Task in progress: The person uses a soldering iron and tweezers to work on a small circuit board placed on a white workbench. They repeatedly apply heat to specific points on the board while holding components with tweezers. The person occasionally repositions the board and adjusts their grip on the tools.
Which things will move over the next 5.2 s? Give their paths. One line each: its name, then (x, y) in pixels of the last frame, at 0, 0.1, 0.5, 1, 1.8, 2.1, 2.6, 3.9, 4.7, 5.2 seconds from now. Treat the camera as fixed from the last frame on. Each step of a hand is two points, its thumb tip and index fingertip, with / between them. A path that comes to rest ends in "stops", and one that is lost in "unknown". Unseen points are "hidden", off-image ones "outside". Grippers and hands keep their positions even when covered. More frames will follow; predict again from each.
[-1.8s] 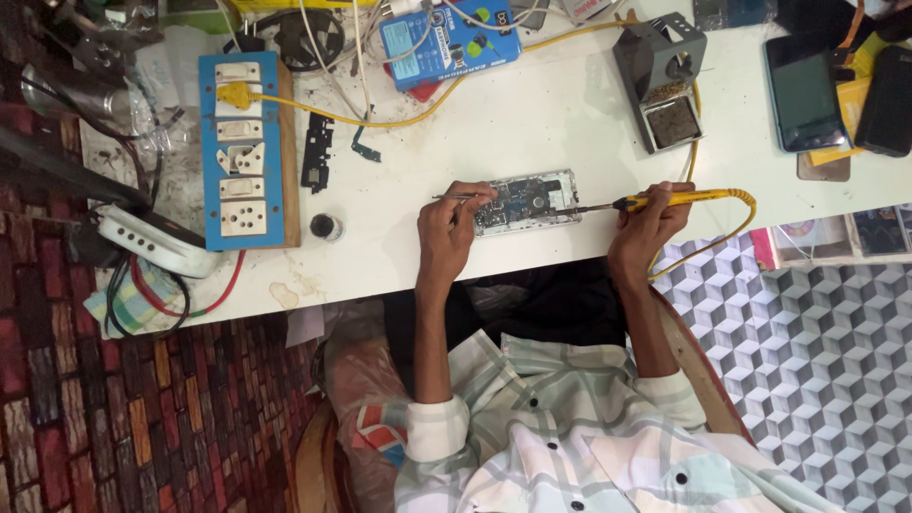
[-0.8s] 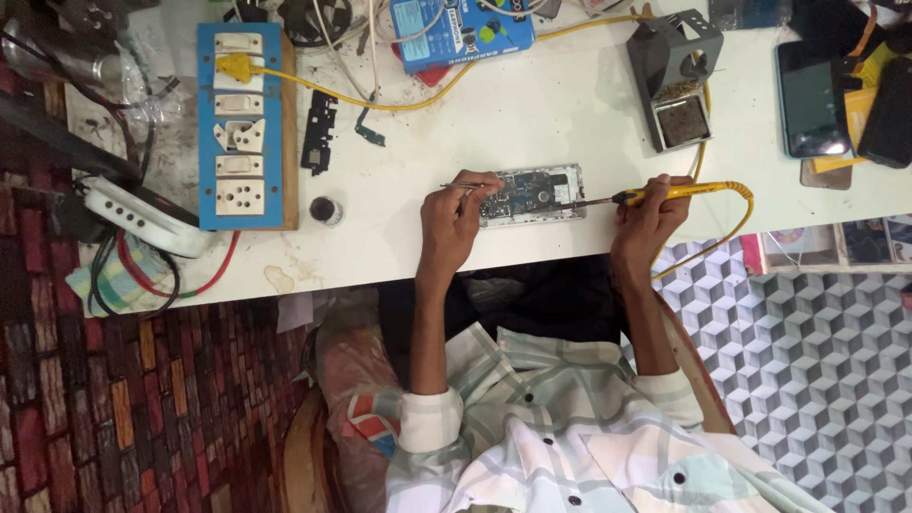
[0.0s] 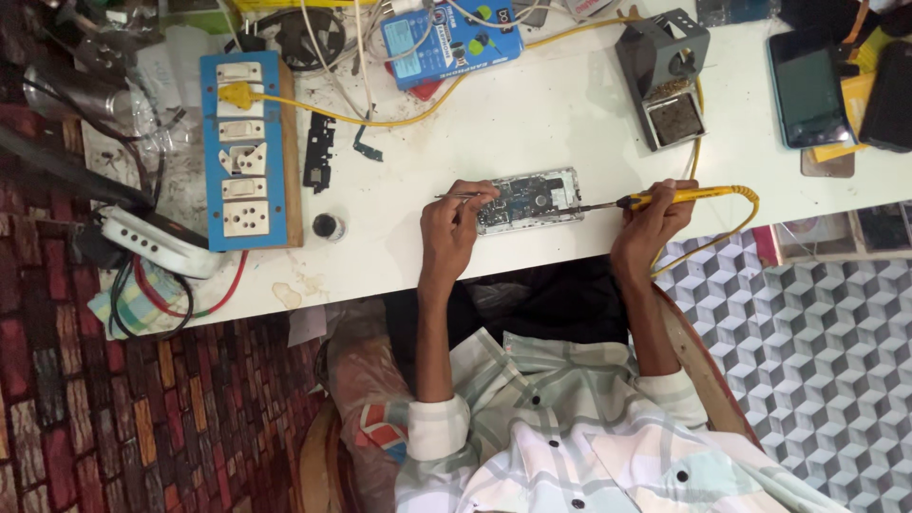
right hand: (672, 179)/(660, 189) (672, 181)/(662, 188) (668, 178)/(656, 186) (675, 177)/(661, 185) (679, 175)/(663, 183) (670, 173)/(664, 181) (665, 171)/(657, 178) (665, 173)/(652, 181) (660, 172)/(652, 181) (655, 170)/(645, 179)

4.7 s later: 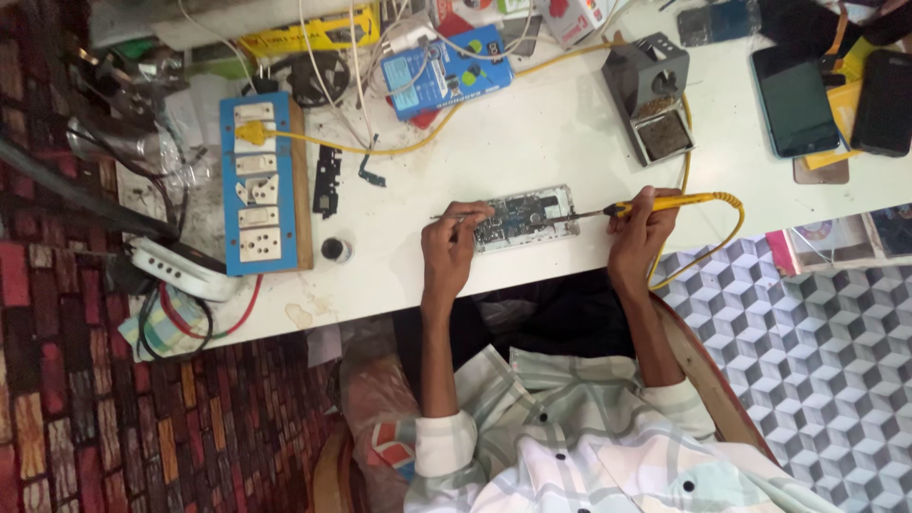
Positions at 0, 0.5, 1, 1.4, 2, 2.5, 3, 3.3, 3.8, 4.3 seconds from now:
metal tweezers: (460, 215) (456, 215) (448, 213) (447, 213) (430, 217) (449, 203) (467, 221) (465, 218) (466, 213) (471, 221)
left hand: (473, 213)/(485, 210) (475, 211)/(484, 212) (462, 214)/(472, 212) (464, 206)/(473, 208) (428, 208)/(446, 207) (455, 193)/(467, 190) (473, 221)/(484, 226) (474, 217)/(484, 221) (472, 216)/(488, 217) (477, 222)/(492, 224)

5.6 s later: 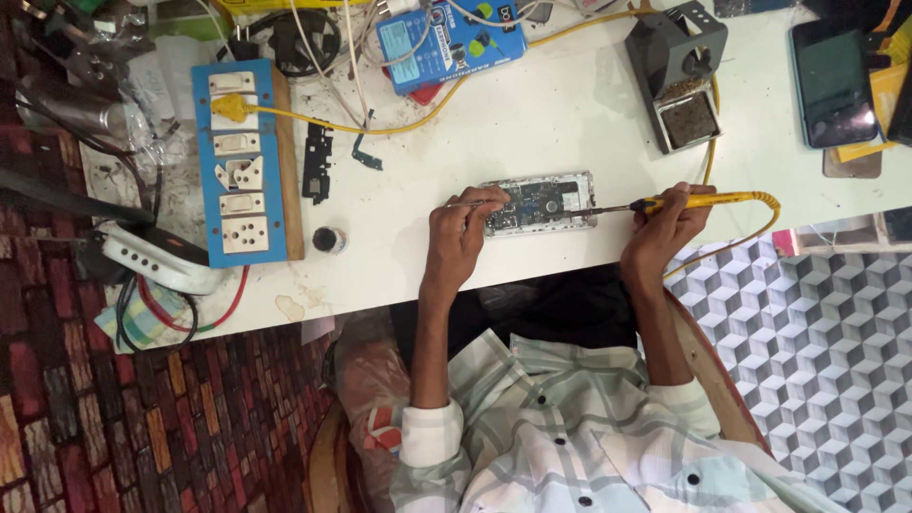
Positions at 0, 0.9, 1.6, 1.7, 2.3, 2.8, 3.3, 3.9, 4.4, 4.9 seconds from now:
yellow soldering iron: (670, 204) (687, 206) (692, 209) (692, 209) (678, 204) (675, 197) (674, 191) (681, 199) (679, 193) (676, 191)
metal tweezers: (476, 204) (482, 174) (510, 161) (507, 149) (463, 187) (491, 160) (495, 156) (503, 168) (493, 146) (503, 157)
left hand: (486, 201)/(502, 202) (508, 169)/(486, 159) (522, 189)/(507, 159) (529, 183)/(499, 145) (472, 184)/(487, 171) (482, 147)/(507, 139) (489, 142)/(512, 137) (544, 182)/(529, 165) (546, 174)/(492, 160) (528, 182)/(492, 163)
right hand: (685, 186)/(676, 192) (719, 191)/(700, 203) (721, 190)/(701, 206) (720, 193)/(702, 207) (699, 186)/(686, 195) (697, 179)/(682, 194) (694, 172)/(683, 183) (708, 181)/(691, 196) (703, 176)/(686, 190) (697, 174)/(684, 188)

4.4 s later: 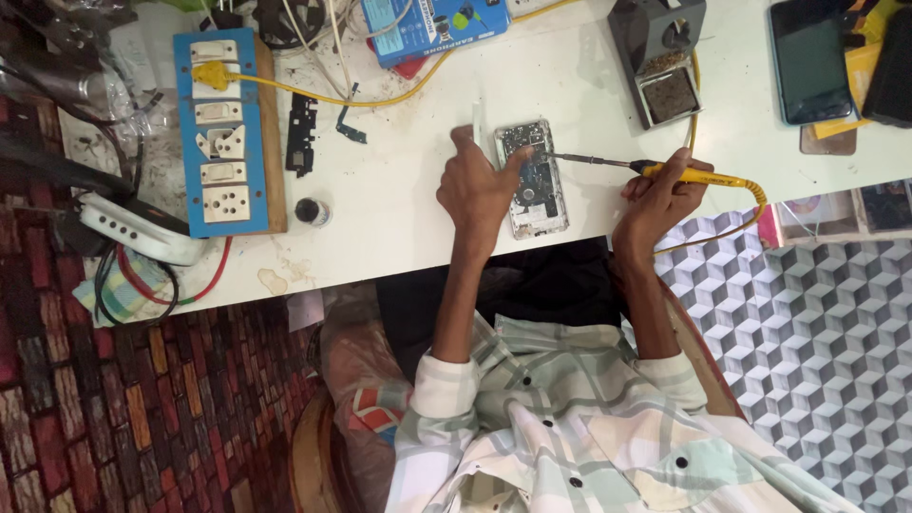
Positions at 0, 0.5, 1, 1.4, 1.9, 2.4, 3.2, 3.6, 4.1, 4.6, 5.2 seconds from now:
metal tweezers: (479, 125) (489, 138) (468, 146) (489, 137) (489, 143) (482, 157) (480, 159) (480, 160) (478, 161) (475, 161) (472, 167)
left hand: (532, 152)/(478, 140) (515, 163)/(478, 144) (445, 120)/(474, 123) (480, 121)/(504, 124) (488, 140)/(503, 144) (480, 157)/(493, 156) (478, 158)/(491, 156) (477, 159)/(489, 162) (485, 162)/(498, 154) (476, 158)/(486, 156) (475, 162)/(488, 158)
right hand: (687, 152)/(671, 168) (680, 150)/(668, 165) (672, 146)/(662, 159) (668, 145)/(660, 157) (673, 142)/(664, 152) (669, 146)/(661, 152) (670, 142)/(663, 150) (666, 146)/(663, 155) (666, 144)/(661, 153) (665, 145)/(660, 154) (681, 136)/(667, 157)

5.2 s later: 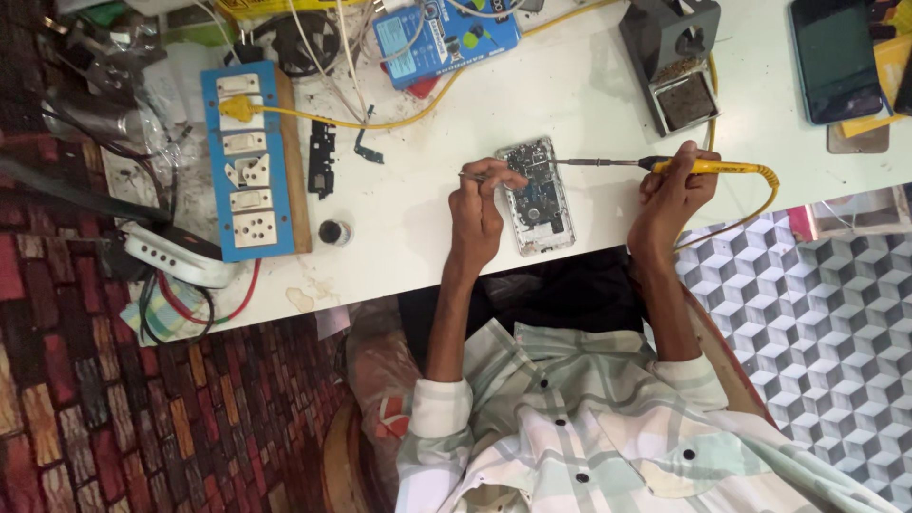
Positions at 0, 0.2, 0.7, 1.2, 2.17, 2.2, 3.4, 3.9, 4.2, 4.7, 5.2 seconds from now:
metal tweezers: (486, 178) (489, 178) (494, 181) (478, 158) (494, 155) (496, 156) stops
left hand: (489, 174)/(502, 169) (492, 175)/(504, 167) (500, 179)/(510, 172) (476, 151)/(492, 146) (495, 153)/(508, 146) (495, 154)/(508, 144) (496, 167)/(514, 164) (495, 163)/(515, 157) (497, 166)/(516, 154) (498, 164)/(515, 156) (491, 167)/(509, 155)
right hand: (694, 141)/(681, 162) (682, 148)/(673, 161) (679, 148)/(671, 161) (673, 150)/(667, 159) (674, 149)/(667, 159) (675, 149)/(668, 159) (681, 147)/(672, 160) (671, 153)/(666, 162) (679, 152)/(671, 160) (680, 157)/(674, 159) (687, 157)/(677, 164)

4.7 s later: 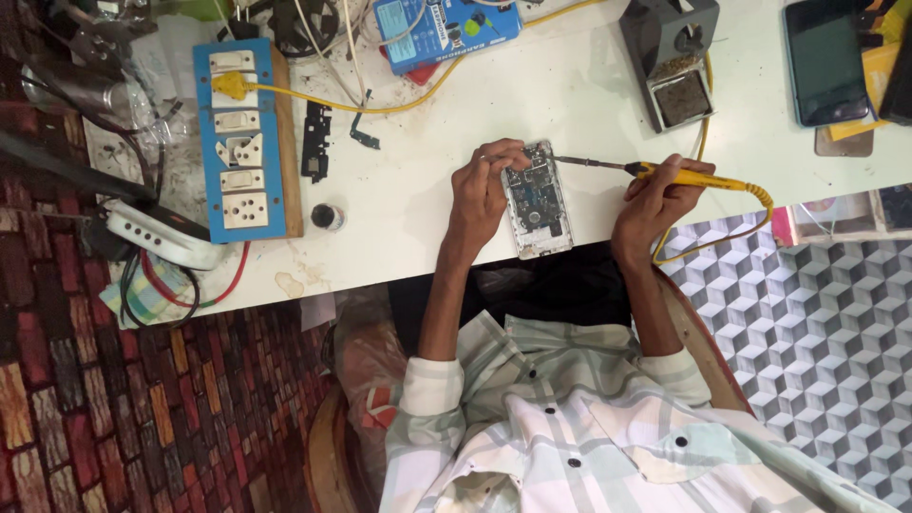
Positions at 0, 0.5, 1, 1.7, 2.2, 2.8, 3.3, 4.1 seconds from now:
metal tweezers: (502, 158) (496, 157) hidden hidden hidden hidden (465, 205) (484, 176)
opened phone with circuit board: (536, 200) (536, 200) (532, 198) (512, 205) (512, 189) (518, 184) (540, 185) (540, 185)
left hand: (496, 160)/(513, 151) (488, 163)/(507, 150) (479, 210)/(503, 179) (525, 237)/(499, 208) (525, 221)/(485, 193) (487, 215)/(460, 196) (456, 194)/(482, 199) (484, 166)/(502, 163)
right hand: (678, 157)/(672, 159) (686, 157)/(675, 164) (694, 158)/(682, 166) (701, 160)/(679, 175) (696, 158)/(678, 171) (674, 149)/(663, 163) stops

